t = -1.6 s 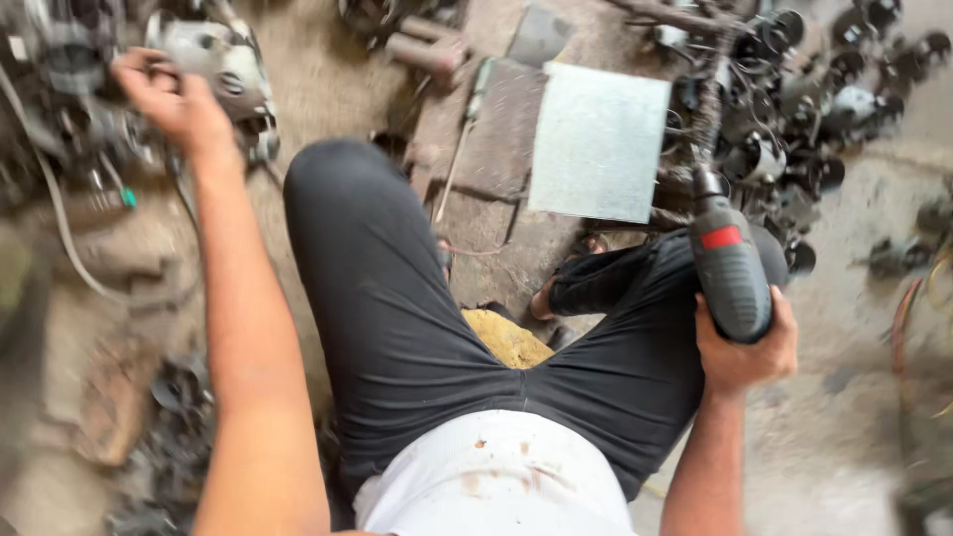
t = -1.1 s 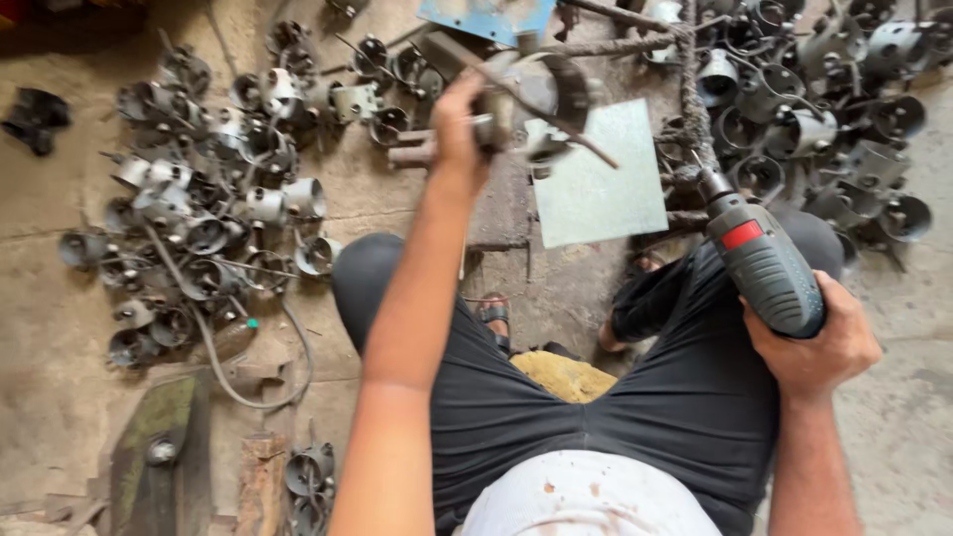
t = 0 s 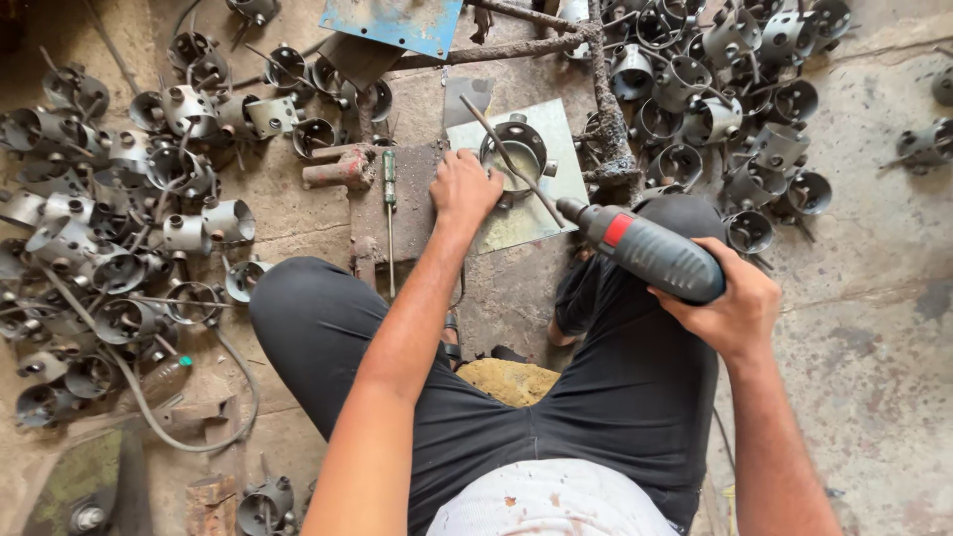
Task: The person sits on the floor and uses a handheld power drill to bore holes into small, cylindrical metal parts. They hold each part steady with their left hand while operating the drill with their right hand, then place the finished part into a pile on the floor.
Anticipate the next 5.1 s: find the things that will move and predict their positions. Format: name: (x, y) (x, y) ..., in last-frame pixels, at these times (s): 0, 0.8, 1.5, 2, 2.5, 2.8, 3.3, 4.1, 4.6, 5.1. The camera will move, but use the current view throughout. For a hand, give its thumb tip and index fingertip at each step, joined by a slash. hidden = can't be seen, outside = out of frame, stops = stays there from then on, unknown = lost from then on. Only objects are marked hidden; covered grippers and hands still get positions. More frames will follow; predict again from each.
grey power drill with red band: (649, 250) (614, 233) (613, 224) (606, 129) (579, 111) (579, 108) (581, 110) (585, 113) (578, 119) (578, 122)
cylindrical metal part with rod: (514, 159) (492, 150) (492, 150) (501, 153) (511, 152) stops
left hand: (497, 167)/(463, 154) (610, 249)/(624, 208) (612, 243)/(625, 202) (545, 194)/(505, 116) (542, 183)/(511, 113) (541, 181)/(512, 112) (538, 186)/(515, 116) (546, 183)/(521, 108) stops
right hand: (655, 286)/(694, 242) (621, 269)/(657, 229) (616, 265)/(653, 221) (641, 162)/(651, 97) (620, 137)/(606, 76) (619, 133)/(609, 71) (621, 138)/(620, 68) (634, 138)/(615, 74) (632, 140)/(607, 79) (630, 137)/(602, 82)

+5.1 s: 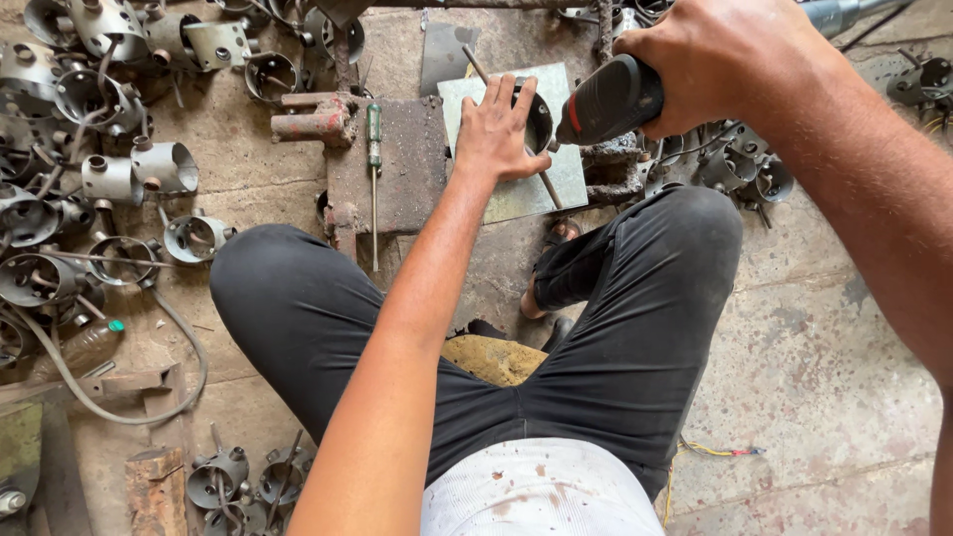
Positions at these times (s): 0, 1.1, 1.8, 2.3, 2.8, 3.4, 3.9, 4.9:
grey power drill with red band: (610, 103) (606, 90) (607, 88) (601, 91) (608, 87) (670, 75) (652, 104) (629, 53)
left hand: (541, 160)/(526, 77) (542, 156)/(526, 74) (542, 155)/(522, 74) (542, 154)/(528, 74) (545, 151)/(528, 72) (540, 164)/(542, 79) (547, 138)/(514, 67) (548, 138)/(514, 71)
right hand: (664, 124)/(643, 62) (647, 128)/(637, 40) (660, 124)/(622, 23) (626, 127)/(626, 54) (640, 125)/(631, 47) (712, 119)/(711, 25) (680, 141)/(693, 48) (662, 94)/(673, 22)

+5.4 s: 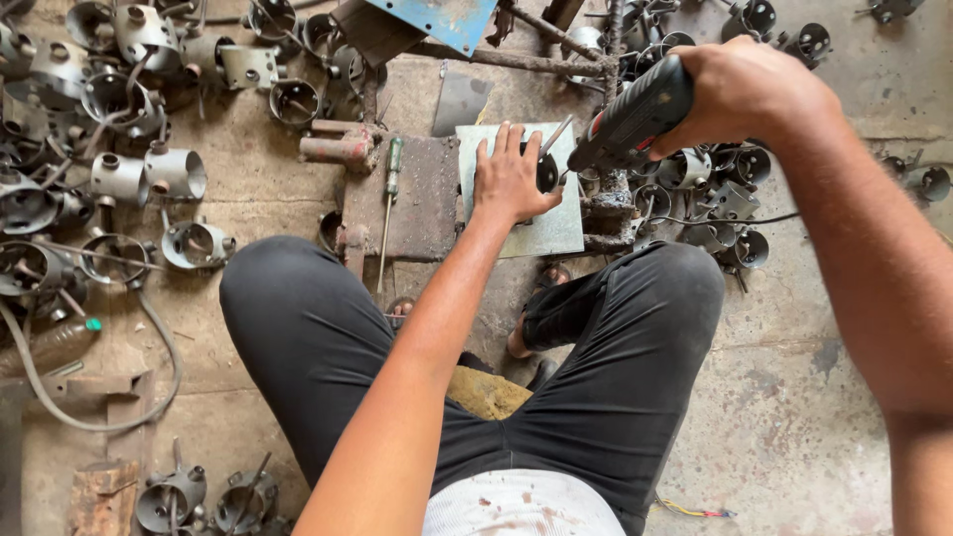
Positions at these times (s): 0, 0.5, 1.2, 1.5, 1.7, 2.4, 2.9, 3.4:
grey power drill with red band: (636, 116) (627, 123) (626, 124) (625, 127) (624, 130) (622, 131) (618, 131) (625, 127)
right hand: (664, 155)/(669, 95) (651, 158)/(663, 96) (651, 158)/(659, 93) (653, 160)/(659, 98) (658, 159)/(658, 100) (653, 156)/(649, 99) (655, 157)/(645, 100) (665, 172)/(616, 68)

